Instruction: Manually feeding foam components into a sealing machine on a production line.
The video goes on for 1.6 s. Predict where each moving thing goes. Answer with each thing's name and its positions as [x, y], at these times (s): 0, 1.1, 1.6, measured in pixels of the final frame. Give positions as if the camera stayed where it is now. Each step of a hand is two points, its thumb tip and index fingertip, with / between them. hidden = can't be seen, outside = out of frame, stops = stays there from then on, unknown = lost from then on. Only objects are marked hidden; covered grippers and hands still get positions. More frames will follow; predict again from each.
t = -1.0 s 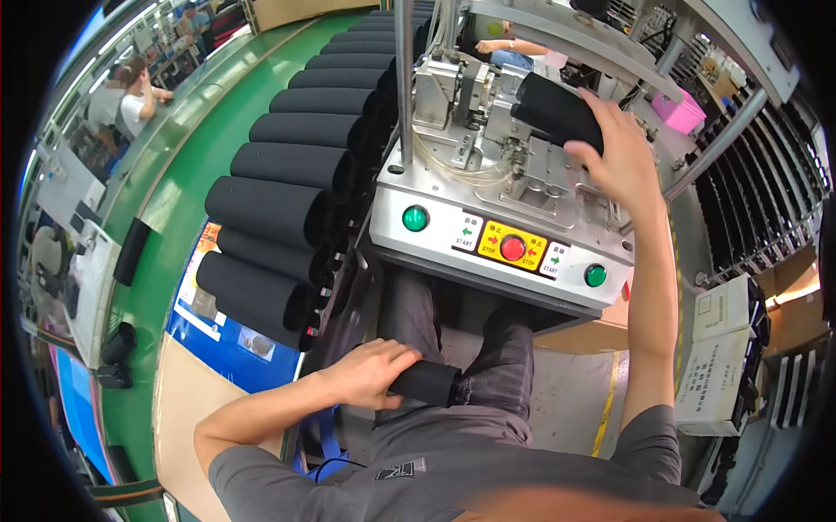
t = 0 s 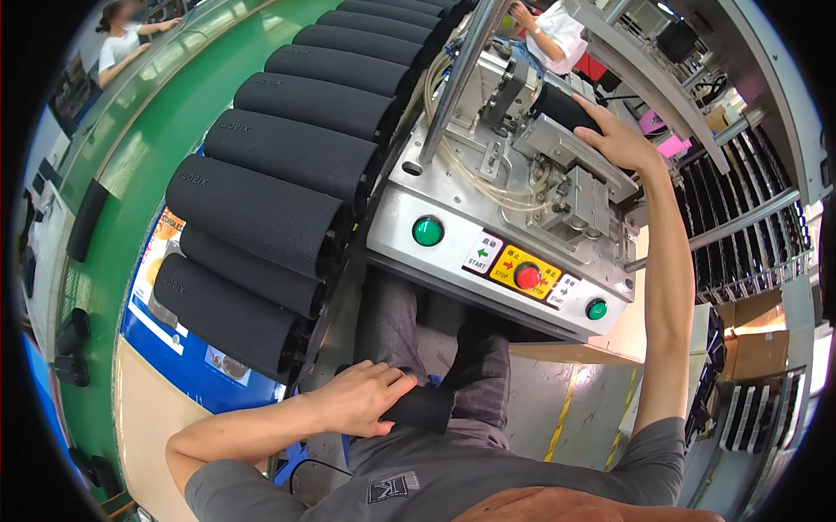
black foam sleeve: [571, 114] [583, 121] [597, 136]
black foam sleeve: [411, 405] [416, 348] [426, 291]
left hand: [387, 420]/[408, 383] [400, 377]/[412, 329] [408, 322]/[411, 280]
right hand: [586, 135]/[577, 96] [587, 128]/[594, 96] [610, 274]/[617, 260]

